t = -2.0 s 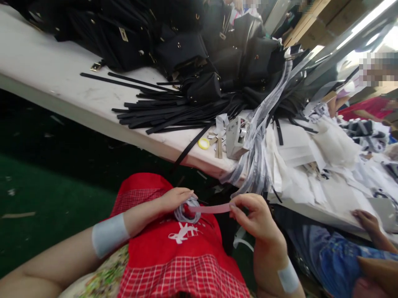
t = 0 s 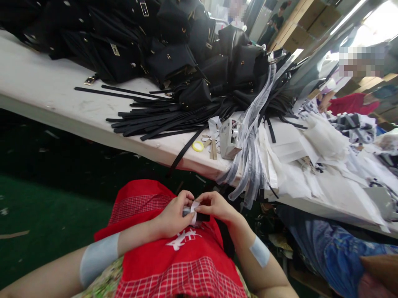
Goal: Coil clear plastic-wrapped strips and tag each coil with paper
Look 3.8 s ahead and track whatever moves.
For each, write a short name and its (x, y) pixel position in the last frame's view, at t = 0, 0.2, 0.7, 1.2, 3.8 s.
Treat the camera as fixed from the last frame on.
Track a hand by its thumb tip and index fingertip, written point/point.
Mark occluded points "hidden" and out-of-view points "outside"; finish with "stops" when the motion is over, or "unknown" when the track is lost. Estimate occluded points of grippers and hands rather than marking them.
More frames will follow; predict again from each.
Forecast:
plastic-wrapped black strap: (192, 215) (190, 213) (192, 200) (197, 196) hidden
white paper tag: (194, 210) (193, 212) (197, 196) (193, 198) hidden
left hand: (193, 212)/(194, 200) (195, 219)/(194, 209) (201, 196)/(200, 193) (194, 199)/(196, 196) (196, 191)/(198, 190)
right hand: (195, 212)/(194, 207) (193, 208)/(192, 208) (207, 202)/(199, 189) (238, 140)/(237, 144) (341, 137)/(329, 137)

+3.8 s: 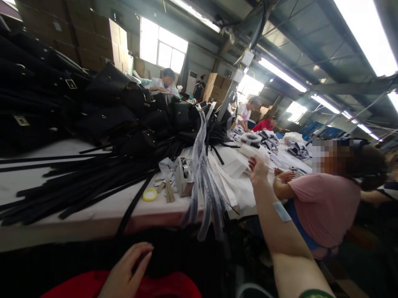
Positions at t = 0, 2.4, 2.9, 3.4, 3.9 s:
plastic-wrapped black strap: hidden (170, 190) (195, 231) (161, 222) (148, 239)
left hand: (150, 257)/(154, 253) (167, 204)/(175, 215) (176, 259)/(176, 261) (162, 208)/(172, 217) (139, 204)/(153, 210)
right hand: (247, 155)/(243, 155) (171, 235)/(164, 237) (213, 189)/(205, 191) (164, 231)/(159, 238) (159, 243)/(158, 256)

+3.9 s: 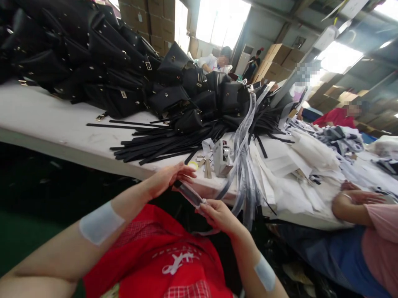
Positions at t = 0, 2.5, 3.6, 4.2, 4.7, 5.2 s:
plastic-wrapped black strap: (193, 197) (189, 189) (177, 190) (166, 162) (187, 194) (184, 195)
left hand: (190, 168)/(198, 177) (184, 195)/(182, 194) (175, 164)/(174, 193) (159, 142)/(169, 154) (193, 196)/(179, 205) (183, 178)/(190, 192)
right hand: (201, 203)/(197, 213) (201, 201)/(193, 209) (189, 201)/(187, 195) (185, 198)/(182, 198) (196, 200)/(199, 203) unknown

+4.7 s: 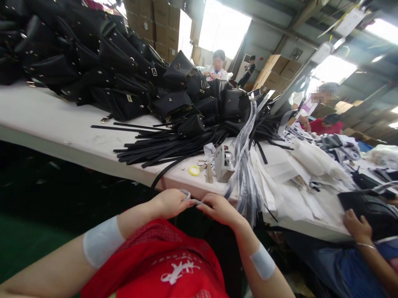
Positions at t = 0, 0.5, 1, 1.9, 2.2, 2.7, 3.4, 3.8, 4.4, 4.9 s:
plastic-wrapped black strap: (190, 199) (187, 199) (195, 235) (172, 239) (172, 236) (172, 239) (174, 241) (174, 241) (173, 246) (176, 246)
white paper tag: hidden hidden hidden (208, 168) (207, 172) (193, 229) (185, 240) (186, 246) (191, 235) (185, 232)
left hand: (196, 200)/(182, 210) (187, 183)/(194, 196) (194, 223)/(201, 215) (178, 222)/(181, 226) (178, 221)/(181, 225) (181, 217)/(184, 224) (184, 219)/(186, 226) (184, 220)/(186, 227) (184, 225)/(187, 231) (184, 236)/(182, 242)

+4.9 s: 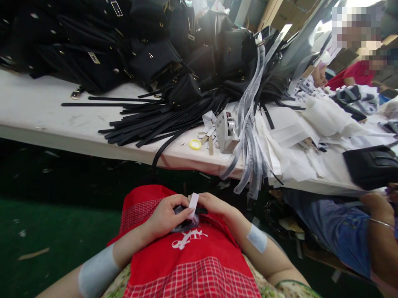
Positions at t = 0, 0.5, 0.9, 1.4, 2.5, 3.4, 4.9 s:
plastic-wrapped black strap: (186, 219) (186, 220) (189, 215) (186, 219) (187, 198) (195, 182) hidden
white paper tag: (193, 205) (189, 206) (191, 210) (191, 211) (188, 193) (196, 181) hidden
left hand: (193, 209)/(191, 215) (191, 206)/(186, 211) (194, 205)/(186, 204) (195, 214)/(190, 208) (191, 195)/(189, 188) (199, 187)/(196, 176) unknown
right hand: (191, 195)/(191, 206) (191, 200)/(190, 210) (190, 203)/(191, 210) (191, 207)/(188, 209) (235, 132)/(233, 139) (225, 160)/(225, 162) unknown

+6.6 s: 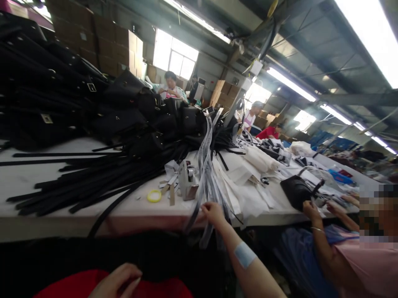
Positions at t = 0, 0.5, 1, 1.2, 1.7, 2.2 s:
plastic-wrapped black strap: (205, 186) (209, 189) (199, 216) (195, 227) (178, 239) (168, 248)
right hand: (203, 206)/(202, 209) (210, 195)/(215, 194) (208, 199)/(208, 203) (206, 202)/(209, 205) (188, 227)/(190, 209) (173, 245)/(171, 240)

